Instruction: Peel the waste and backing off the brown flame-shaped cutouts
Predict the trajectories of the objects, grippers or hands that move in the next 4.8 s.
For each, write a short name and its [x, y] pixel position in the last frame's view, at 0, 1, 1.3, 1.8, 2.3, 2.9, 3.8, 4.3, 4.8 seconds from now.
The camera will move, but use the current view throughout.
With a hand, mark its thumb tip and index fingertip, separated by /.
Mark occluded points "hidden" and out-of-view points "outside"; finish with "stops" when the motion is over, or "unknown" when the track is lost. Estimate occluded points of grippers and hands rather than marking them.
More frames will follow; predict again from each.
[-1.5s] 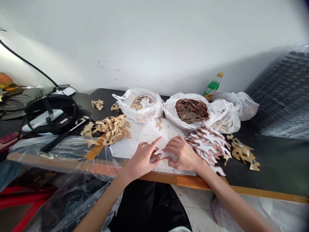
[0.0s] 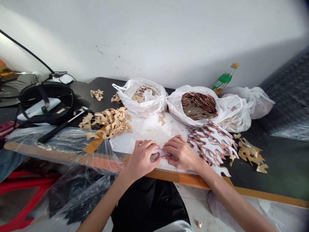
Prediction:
brown flame-shaped cutout: [162, 154] [161, 154] [164, 161] [162, 153] [159, 154] [156, 155] [154, 156] [158, 151] [162, 152]
white flame-shaped adhesive layer: [162, 153] [161, 153] [164, 160] [162, 152] [158, 154] [156, 154] [155, 154] [169, 152] [179, 159]
left hand: [159, 155]/[160, 152] [158, 155]/[159, 152] [161, 163]/[164, 152] [158, 172]/[161, 155] [153, 156]/[153, 151] [149, 154]/[152, 145] [152, 150]/[152, 158] [150, 148]/[147, 156] [152, 148]/[152, 146]
right hand: [168, 156]/[163, 152] [166, 156]/[162, 152] [167, 163]/[161, 152] [171, 171]/[166, 154] [167, 153]/[162, 148] [160, 154]/[159, 154] [156, 155]/[154, 156] [175, 154]/[173, 156] [186, 152]/[186, 152]

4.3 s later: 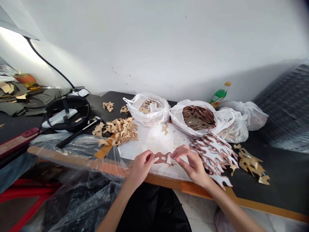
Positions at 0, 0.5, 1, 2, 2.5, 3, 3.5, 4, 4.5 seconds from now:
white flame-shaped adhesive layer: [172, 157] [181, 164] [169, 167] [164, 158] stops
left hand: [155, 154]/[152, 162] [157, 154]/[157, 153] [170, 177]/[167, 171] [161, 162]/[162, 152] [161, 162]/[163, 157] [159, 162]/[163, 156] [159, 162]/[163, 155] [160, 162]/[164, 155] [160, 161]/[164, 148]
right hand: [178, 159]/[176, 161] [187, 157]/[187, 158] [174, 165]/[169, 160] [168, 164]/[167, 157] [164, 163]/[164, 157] [168, 164]/[165, 152] stops

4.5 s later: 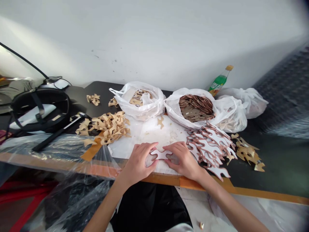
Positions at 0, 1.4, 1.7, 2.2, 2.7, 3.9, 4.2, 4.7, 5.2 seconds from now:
brown flame-shaped cutout: [161, 155] [161, 154] [161, 155] [161, 155] [161, 156] [154, 173] [159, 190] [209, 136] hidden
white flame-shaped adhesive layer: [161, 155] [161, 153] [161, 154] [161, 154] [161, 155] [154, 173] [159, 190] [210, 135] hidden
left hand: [156, 159]/[159, 145] [155, 156]/[159, 142] [156, 156]/[161, 146] [156, 157]/[159, 155] [156, 157]/[158, 156] [137, 180]/[140, 184] [142, 170]/[149, 170] [145, 162]/[141, 171] [147, 162]/[148, 166]
right hand: [166, 160]/[162, 149] [166, 158]/[163, 149] [165, 159]/[163, 149] [165, 159]/[167, 158] [167, 160]/[165, 156] [158, 188]/[153, 172] [167, 188]/[157, 181] [211, 134]/[211, 122] [188, 116]/[185, 116]

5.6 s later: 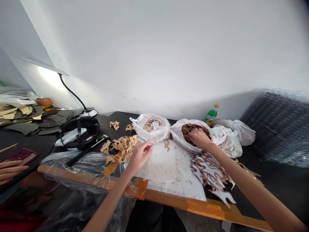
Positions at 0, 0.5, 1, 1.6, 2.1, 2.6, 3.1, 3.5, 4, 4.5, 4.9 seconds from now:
brown flame-shaped cutout: hidden [189, 136] [179, 153] [168, 177] [168, 179] [170, 176] stops
white adhesive cutout with tan backing: hidden hidden hidden [143, 125] [150, 118] [174, 149] [173, 151] [174, 152] [174, 152] [174, 151] [172, 154]
left hand: [152, 147]/[152, 150] [147, 130]/[144, 129] [145, 128]/[143, 127] [143, 125]/[144, 123] [150, 117]/[150, 118] [175, 147]/[173, 146] [175, 150]/[175, 150] [175, 148]/[174, 156] [176, 149]/[174, 157] [175, 148]/[176, 154] [174, 148]/[175, 154]
right hand: [189, 137]/[189, 139] [191, 135]/[190, 138] [178, 147]/[178, 152] [168, 184]/[165, 178] [169, 183]/[165, 175] [177, 146]/[175, 147] [178, 148]/[176, 146] stops

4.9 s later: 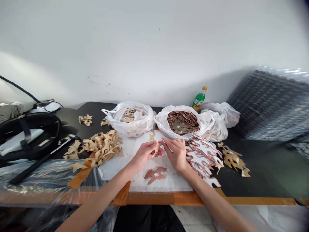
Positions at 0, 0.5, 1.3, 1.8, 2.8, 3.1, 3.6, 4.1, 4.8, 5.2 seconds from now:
white adhesive cutout with tan backing: [156, 150] [158, 149] [160, 144] [160, 146] [160, 145] [159, 147] [160, 147] stops
left hand: [158, 144]/[160, 149] [160, 146]/[164, 141] [162, 149]/[163, 141] [165, 151]/[164, 154] [162, 152]/[162, 138] [163, 152]/[162, 139] [163, 151]/[164, 150] [161, 148]/[165, 146] [161, 149]/[163, 141] [161, 149]/[164, 141]
right hand: [165, 144]/[161, 139] [164, 145]/[160, 139] [167, 144]/[162, 138] [165, 144]/[162, 141] [162, 143]/[163, 144] [160, 147]/[160, 148] stops

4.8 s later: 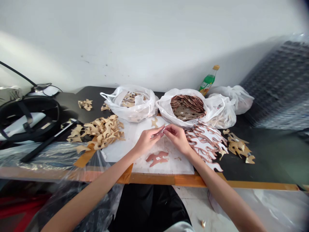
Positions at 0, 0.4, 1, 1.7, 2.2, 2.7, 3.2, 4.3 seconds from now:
left hand: [163, 134]/[165, 126] [163, 134]/[166, 127] [163, 132]/[166, 126] [164, 134]/[161, 141] [165, 136]/[168, 139] [163, 136]/[166, 140] [163, 135]/[167, 137] [159, 128]/[166, 126]
right hand: [164, 130]/[163, 132] [164, 130]/[164, 133] [167, 128]/[166, 128] [170, 128]/[167, 126] [171, 127]/[169, 128] [169, 130]/[169, 132] [169, 129]/[170, 130] [166, 134]/[165, 137]

